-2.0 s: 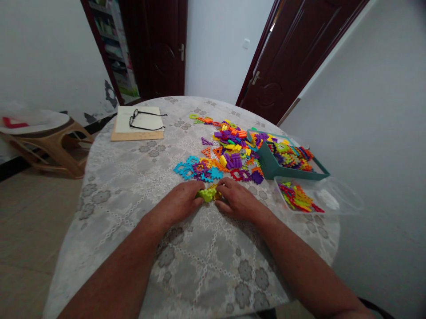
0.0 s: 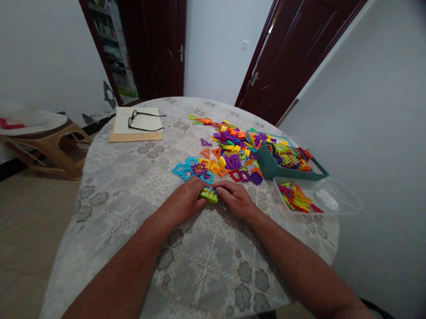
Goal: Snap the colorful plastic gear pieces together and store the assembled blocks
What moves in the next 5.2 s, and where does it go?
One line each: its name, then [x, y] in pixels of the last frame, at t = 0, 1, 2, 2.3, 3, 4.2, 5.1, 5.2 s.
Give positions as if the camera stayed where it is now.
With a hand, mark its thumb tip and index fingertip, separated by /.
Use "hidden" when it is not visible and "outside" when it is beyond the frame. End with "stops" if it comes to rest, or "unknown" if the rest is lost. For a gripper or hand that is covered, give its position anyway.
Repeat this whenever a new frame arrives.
lime green gear piece stack: [209, 196] [213, 198] [212, 195] [212, 192] [267, 156] [282, 158] hidden hidden
red square gear frame: [239, 176] [228, 184] [217, 188] [216, 185] hidden hidden hidden hidden
dark purple gear piece: [256, 178] [256, 178] [256, 178] [256, 178] [256, 178] [256, 178] [245, 184] [237, 190]
orange gear piece: hidden hidden hidden hidden hidden [255, 170] [238, 178] [228, 180]
left hand: [205, 199]/[210, 195] [207, 202]/[214, 191] [208, 199]/[212, 189] [207, 197]/[214, 176] [209, 196]/[217, 175] [198, 185]/[205, 174] [196, 182]/[198, 178] [198, 184]/[201, 180]
right hand: [217, 190]/[211, 190] [231, 190]/[230, 192] [221, 194]/[216, 184] [220, 189]/[212, 184] [263, 158]/[268, 152] [281, 156]/[283, 154] [243, 187]/[242, 182] [234, 194]/[229, 185]

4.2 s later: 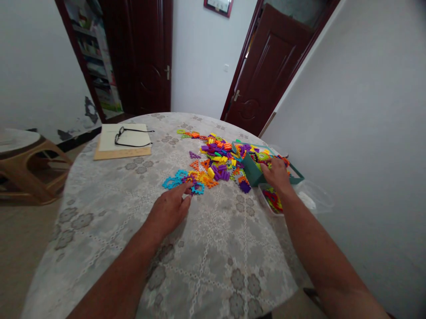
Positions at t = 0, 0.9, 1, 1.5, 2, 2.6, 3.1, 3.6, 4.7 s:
dark purple gear piece: [245, 186] [233, 193] [226, 199] [203, 208] [200, 208] [198, 209] [199, 209] [200, 210] [196, 211]
orange gear piece: [242, 179] [226, 188] [217, 190] [213, 193] [210, 199] [203, 205] [202, 206] [203, 207] [197, 207]
gray gear piece: hidden hidden hidden [237, 180] [237, 180] [237, 182] [238, 184] [236, 188] [195, 204]
left hand: [188, 197]/[194, 186] [186, 195]/[188, 191] [188, 196]/[190, 192] [195, 209]/[203, 199] [193, 211]/[197, 209] [200, 212]/[197, 214] [198, 212]/[199, 213] [200, 212]/[199, 212] [194, 215]/[195, 212]
right hand: [263, 164]/[264, 162] [231, 196]/[230, 191] [223, 204]/[218, 195] [211, 202]/[208, 189] [213, 201]/[209, 198] [231, 187]/[231, 174] [237, 186]/[238, 181] [234, 189]/[237, 184] [202, 198]/[200, 194]

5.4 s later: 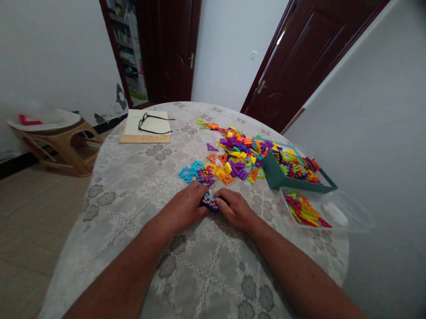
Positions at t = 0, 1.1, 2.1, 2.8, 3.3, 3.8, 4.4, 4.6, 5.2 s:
dark purple gear piece: [210, 205] [216, 201] [269, 175] [323, 171] hidden hidden hidden hidden hidden
purple gear frame: [205, 176] [218, 195] [267, 171] hidden hidden hidden hidden hidden hidden
light blue gear frame stack: [188, 175] [188, 175] [188, 175] [188, 175] [188, 175] [196, 180] [205, 191] [204, 190] [207, 192]
purple triangle piece: hidden hidden [208, 182] [208, 182] [208, 182] [208, 182] [216, 199] [214, 200] [220, 198]
left hand: [205, 205]/[208, 202] [208, 209]/[213, 200] [216, 197]/[216, 186] [212, 193]/[211, 187] [180, 177]/[186, 169] [189, 186]/[192, 179] [206, 199]/[209, 187] [207, 195]/[209, 187] [202, 193]/[205, 193]
right hand: [216, 201]/[214, 205] [226, 194]/[223, 199] [269, 180]/[267, 170] [323, 172]/[328, 171] [292, 172]/[286, 168] [213, 193]/[207, 181] [211, 202]/[213, 198] [211, 205]/[213, 201] [216, 202]/[215, 199]

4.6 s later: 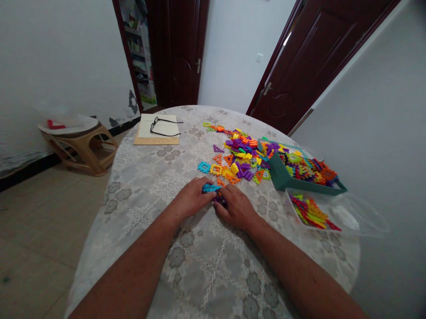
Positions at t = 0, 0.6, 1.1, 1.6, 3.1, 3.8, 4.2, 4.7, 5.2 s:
light blue gear frame stack: [211, 189] [214, 191] [212, 191] [214, 189] [221, 196] [221, 189] stops
purple triangle piece: [220, 198] [225, 197] [225, 199] hidden [237, 180] hidden hidden hidden hidden
orange gear frame: [222, 181] [222, 181] [222, 181] [222, 181] [222, 181] hidden hidden hidden [241, 183]
left hand: [213, 193]/[215, 186] [208, 191]/[212, 192] [208, 192]/[215, 183] [218, 188]/[218, 183] [220, 195]/[222, 195] [225, 189]/[223, 189] stops
right hand: [217, 203]/[219, 200] [222, 201]/[221, 198] [220, 198]/[216, 196] [219, 198]/[218, 200] [232, 183]/[235, 179] [224, 192]/[224, 187] [222, 191]/[224, 189] [223, 193]/[227, 193] [230, 187]/[231, 178]

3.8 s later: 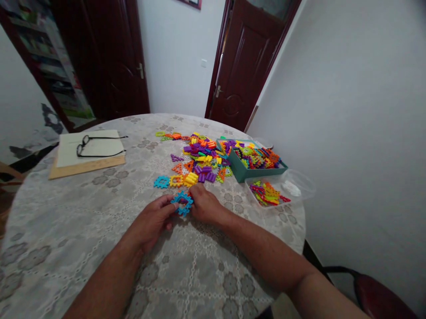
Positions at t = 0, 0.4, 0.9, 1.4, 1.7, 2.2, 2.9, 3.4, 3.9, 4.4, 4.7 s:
light blue gear frame stack: [182, 204] [184, 205] [187, 205] [182, 204] [177, 201] [175, 200] [166, 198] [165, 205] [165, 208] [169, 207] [169, 208]
orange gear frame: hidden hidden hidden [200, 191] [212, 193] [189, 203] [256, 159] [263, 163] hidden hidden hidden
left hand: [184, 204]/[184, 202] [184, 204]/[184, 203] [186, 206]/[187, 204] [185, 203]/[185, 202] [180, 200]/[179, 200] [177, 200]/[175, 199] [166, 201]/[165, 197] [163, 206]/[165, 203] [160, 209]/[164, 206] [162, 213]/[167, 207] [162, 213]/[166, 208]
right hand: [189, 204]/[188, 198] [185, 204]/[188, 201] [187, 206]/[191, 204] [193, 198]/[193, 187] [207, 192]/[209, 183] [185, 210]/[180, 199] [254, 161]/[254, 158] [265, 165]/[258, 163] [235, 172]/[230, 171] [189, 186]/[187, 176] [193, 182]/[189, 175]

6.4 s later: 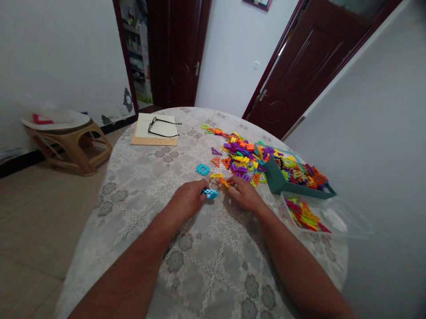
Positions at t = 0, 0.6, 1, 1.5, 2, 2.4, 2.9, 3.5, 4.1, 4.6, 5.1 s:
light blue gear frame stack: [210, 193] [213, 196] [216, 196] [219, 203] [217, 199] [217, 196] [217, 195] [206, 192] stops
yellow gear piece: [224, 183] [230, 189] [224, 185] [220, 194] [220, 189] [219, 188] [218, 189] [207, 189] stops
orange triangle piece: hidden [224, 182] [228, 176] [223, 187] [227, 178] [293, 193] [299, 209] hidden hidden hidden hidden
yellow square gear frame: [216, 176] [215, 178] [208, 171] [208, 171] [208, 171] [208, 171] [208, 171] [208, 171] [211, 175] [205, 185] [206, 184]
left hand: [203, 197]/[210, 195] [207, 198]/[212, 196] [210, 198]/[215, 196] [212, 203]/[216, 202] [212, 200]/[215, 199] [215, 198]/[214, 193] [214, 197]/[216, 190] [199, 194]/[203, 191] [198, 193]/[204, 185] [199, 194]/[201, 189] [200, 192]/[201, 188]
right hand: [228, 187]/[226, 184] [232, 182]/[227, 185] [225, 186]/[224, 182] [221, 188]/[221, 189] [230, 178]/[230, 184] [299, 195]/[295, 189] [307, 198]/[301, 193] [212, 179]/[210, 170] [215, 178]/[213, 181] [213, 180]/[206, 178] [207, 174]/[205, 167]

